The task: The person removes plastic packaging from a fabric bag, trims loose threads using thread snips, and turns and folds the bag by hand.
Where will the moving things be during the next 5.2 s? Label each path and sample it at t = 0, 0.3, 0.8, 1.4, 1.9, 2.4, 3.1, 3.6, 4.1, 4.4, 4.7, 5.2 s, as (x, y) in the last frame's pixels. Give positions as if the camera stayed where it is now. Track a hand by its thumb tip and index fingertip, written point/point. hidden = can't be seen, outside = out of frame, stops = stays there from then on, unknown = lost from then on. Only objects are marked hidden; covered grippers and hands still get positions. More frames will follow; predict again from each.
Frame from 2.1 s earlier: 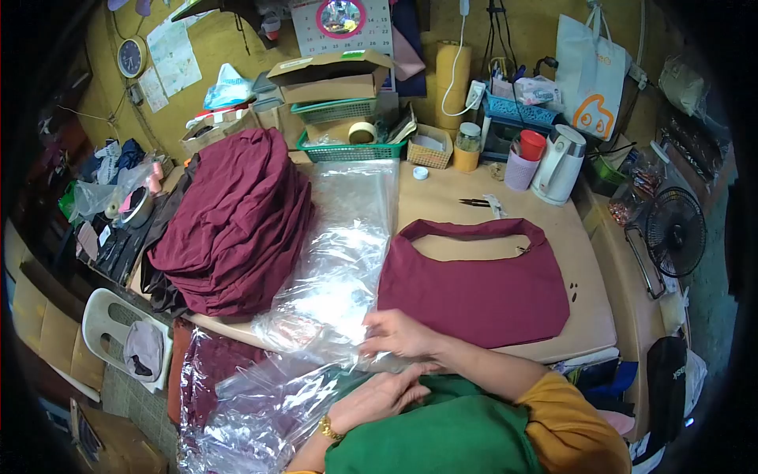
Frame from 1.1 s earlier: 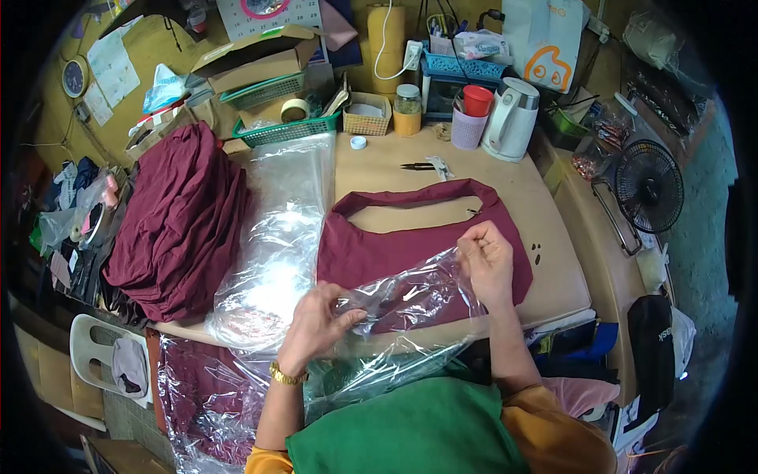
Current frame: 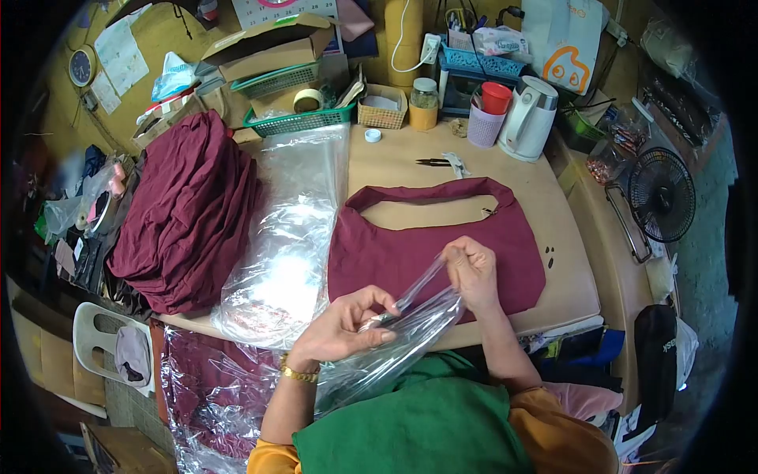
maroon fabric shoulder bag: (429, 258) (429, 258) (429, 258) (429, 258) (429, 258) (429, 258) (429, 258) (448, 264) (450, 258) (451, 256) (450, 254) (465, 274)
clear plastic bag: (385, 341) (410, 334) (361, 324) (354, 324) (393, 311) (372, 299) (383, 319) (299, 217) (336, 187) (335, 187) (333, 186) (405, 226)
left hand: (395, 338)/(395, 314) (355, 360)/(360, 362) (254, 286)/(268, 277) (246, 270)/(272, 270) (311, 331)/(316, 331) (256, 274)/(267, 270) (275, 341)/(284, 310) (384, 287)/(363, 250) (420, 274)/(387, 238) (423, 279)/(383, 239) (428, 278)/(384, 236) (412, 343)/(402, 293)
right hand: (448, 248)/(444, 261) (517, 226)/(514, 235) (467, 307)/(464, 309) (471, 315)/(469, 311) (527, 238)/(507, 242) (477, 278)/(462, 291) (502, 308)/(488, 296) (480, 283)/(474, 246) (511, 301)/(506, 277) (516, 316)/(510, 298) (520, 312)/(520, 292) (447, 243)/(439, 232)

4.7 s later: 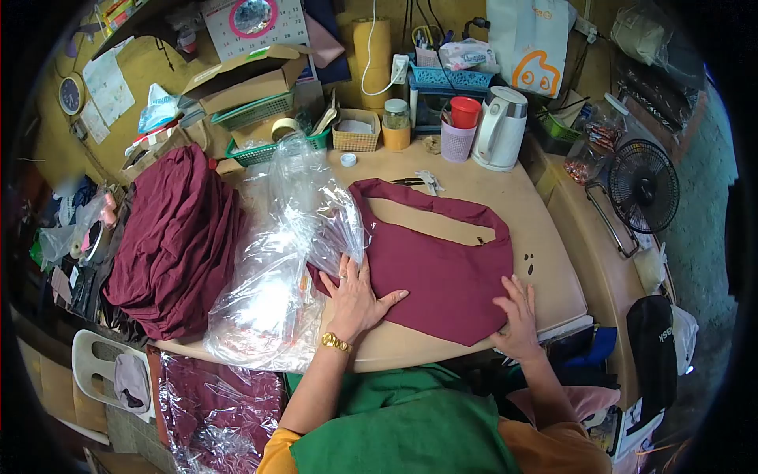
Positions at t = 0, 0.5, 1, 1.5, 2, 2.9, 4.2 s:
maroon fabric shoulder bag: (424, 270) (438, 289) (415, 290) (397, 302) (400, 304) (402, 261) (409, 299)
clear plastic bag: (308, 213) (377, 247) (334, 261) (282, 289) (283, 273) (354, 217) (423, 290)
left hand: (404, 295)/(360, 257) (390, 358)/(377, 311) (299, 329)/(290, 330) (235, 353)/(225, 320) (258, 323)/(229, 268) (304, 281)/(295, 251) (415, 386)/(399, 325)
right hand: (499, 320)/(496, 302) (421, 260)/(412, 250) (397, 267)/(388, 269) (386, 279)/(380, 276) (399, 280)/(398, 270) (420, 218)/(410, 210) (364, 304)/(354, 261)

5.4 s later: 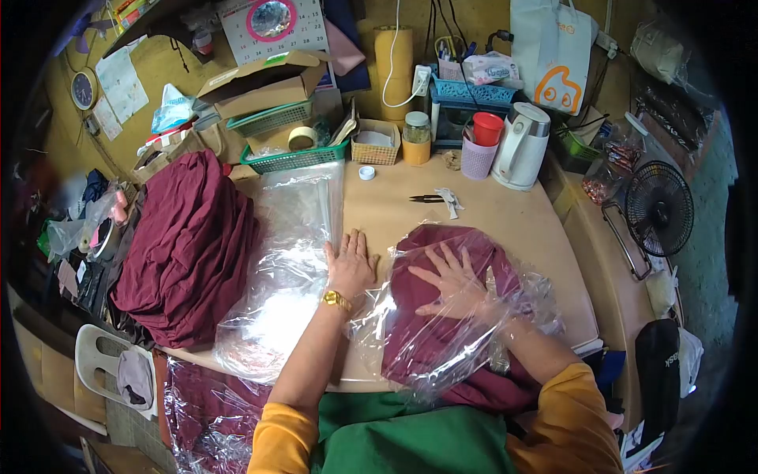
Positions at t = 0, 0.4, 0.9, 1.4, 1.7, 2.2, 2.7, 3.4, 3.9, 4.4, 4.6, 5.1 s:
maroon fabric shoulder bag: (450, 320) (447, 311) (416, 311) (450, 297) (433, 272) (435, 277) (430, 300) (407, 302) (317, 266) (322, 299) (302, 281) (331, 310)
clear plastic bag: (448, 314) (447, 305) (429, 313) (449, 319) (441, 305) (441, 306) (441, 309) (420, 320) (384, 257) (355, 297) (383, 255) (387, 305)
left hand: (375, 254)/(360, 231) (338, 395)/(339, 379) (373, 388)/(362, 383) (383, 392)/(383, 375) (399, 408)/(401, 393) (350, 335)/(353, 322) (347, 310)/(338, 295) (320, 288)/(309, 275) (231, 309)/(216, 294) (277, 362)/(256, 345) (262, 355)/(250, 347) (320, 364)/(280, 308)
right hand: (419, 314)/(414, 269) (415, 293)/(415, 250) (375, 282)/(378, 243) (401, 339)/(384, 311) (383, 263)/(380, 236) (354, 304)/(344, 267) (422, 250)/(435, 224) (463, 420)/(438, 382) (537, 162)/(526, 176) (408, 271)/(396, 256) (466, 138)/(460, 141) (499, 287)/(493, 287)

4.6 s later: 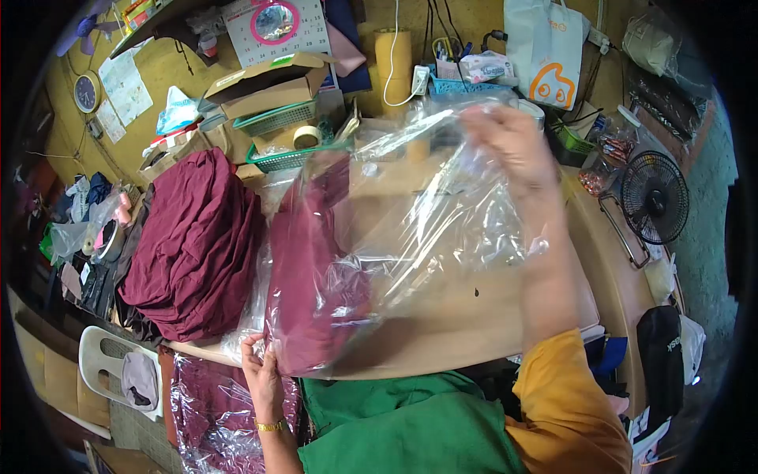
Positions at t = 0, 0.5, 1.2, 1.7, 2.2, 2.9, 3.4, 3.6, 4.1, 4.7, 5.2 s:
maroon fabric shoulder bag: (314, 263) (341, 292) (337, 293) (329, 289) (337, 287) (344, 294) (345, 296) (337, 300) (337, 300) (384, 291) (311, 196)
clear plastic bag: (391, 237) (394, 291) (381, 293) (364, 293) (374, 289) (405, 297) (404, 299) (395, 298) (394, 293) (405, 206) (360, 141)
left hand: (272, 342)/(260, 335) (331, 345)/(293, 291) (496, 320)/(500, 297) (364, 320)/(342, 285) (366, 318)/(339, 282) (365, 321)/(341, 285) (358, 320)/(340, 292) (219, 367)/(220, 352) unknown
right hand: (463, 127)/(458, 130) (500, 271)/(494, 271) (346, 265)/(343, 257) (313, 261)/(311, 229) (368, 287)/(351, 264) (515, 362)/(504, 357) (433, 294)/(431, 262) (499, 260)/(515, 238) (505, 266)/(526, 252) outside/(382, 1) outside

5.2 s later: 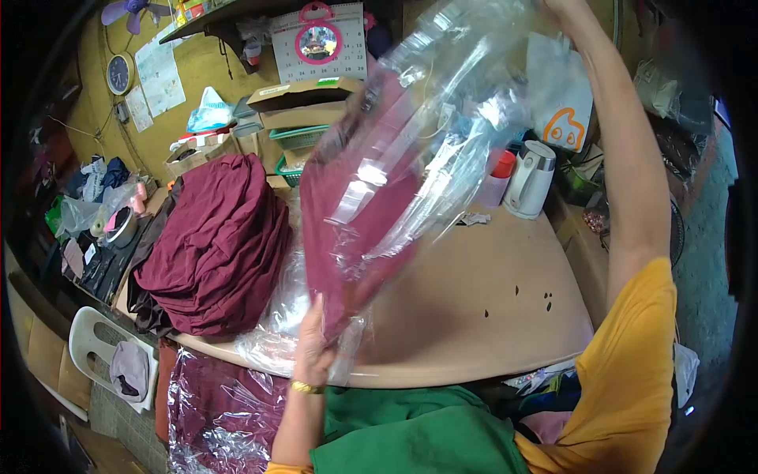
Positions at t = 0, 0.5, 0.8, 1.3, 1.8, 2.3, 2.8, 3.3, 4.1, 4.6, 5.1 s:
maroon fabric shoulder bag: (361, 207) (364, 296) stops
clear plastic bag: (409, 166) (402, 297) (402, 294) (419, 284) (399, 283) (395, 291) (403, 290) (402, 281) (406, 273) (401, 290) (395, 293)
left hand: (308, 301)/(321, 293) (351, 321)/(331, 286) (414, 301)/(393, 247) (417, 236)/(410, 180) (337, 266)/(322, 261) (319, 309)/(321, 287) (370, 273)/(377, 267) (324, 255)/(356, 246) (262, 210)/(263, 214) (418, 246)/(404, 207) (417, 274)/(412, 244)
right hand: (536, 26)/(537, 31) (506, 260)/(513, 249) (487, 246)/(489, 250) (479, 227)/(481, 222) (520, 222)/(515, 221) (467, 291)/(460, 270) (468, 298)/(474, 288) (509, 258)/(515, 253) (534, 218)/(536, 216) (446, 247)/(451, 235) (437, 243)/(439, 247)

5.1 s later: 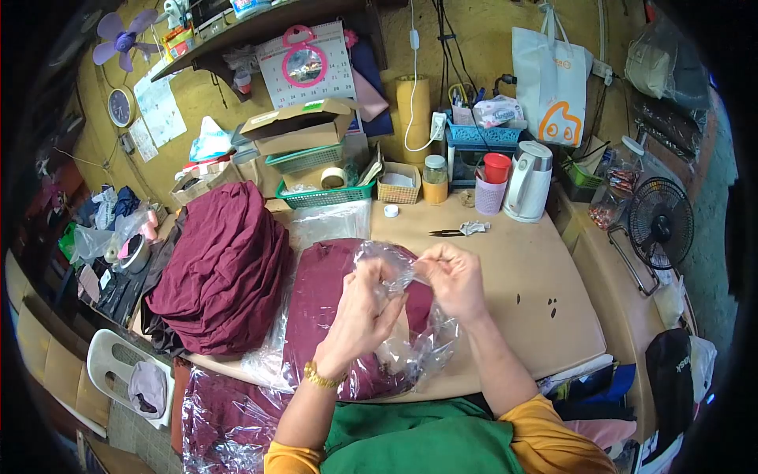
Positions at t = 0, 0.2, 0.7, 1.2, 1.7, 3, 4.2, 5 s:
clear plastic bag: (373, 314) (373, 314) (365, 315) (363, 315) (370, 316) (357, 320) (364, 321) (379, 321)
left hand: (396, 294)/(386, 266) (395, 316)/(400, 314) (393, 315)/(401, 293) (404, 309)/(402, 305) (397, 326)/(386, 327) (404, 316)/(402, 311) (423, 320)/(425, 302) (421, 311)/(417, 311)
right hand: (414, 263)/(416, 266) (434, 254)/(438, 249) (396, 289)/(407, 267) (404, 283)/(396, 277) (417, 290)/(419, 288) (425, 316)/(428, 316) (429, 304)/(428, 313) (465, 283)/(459, 284)

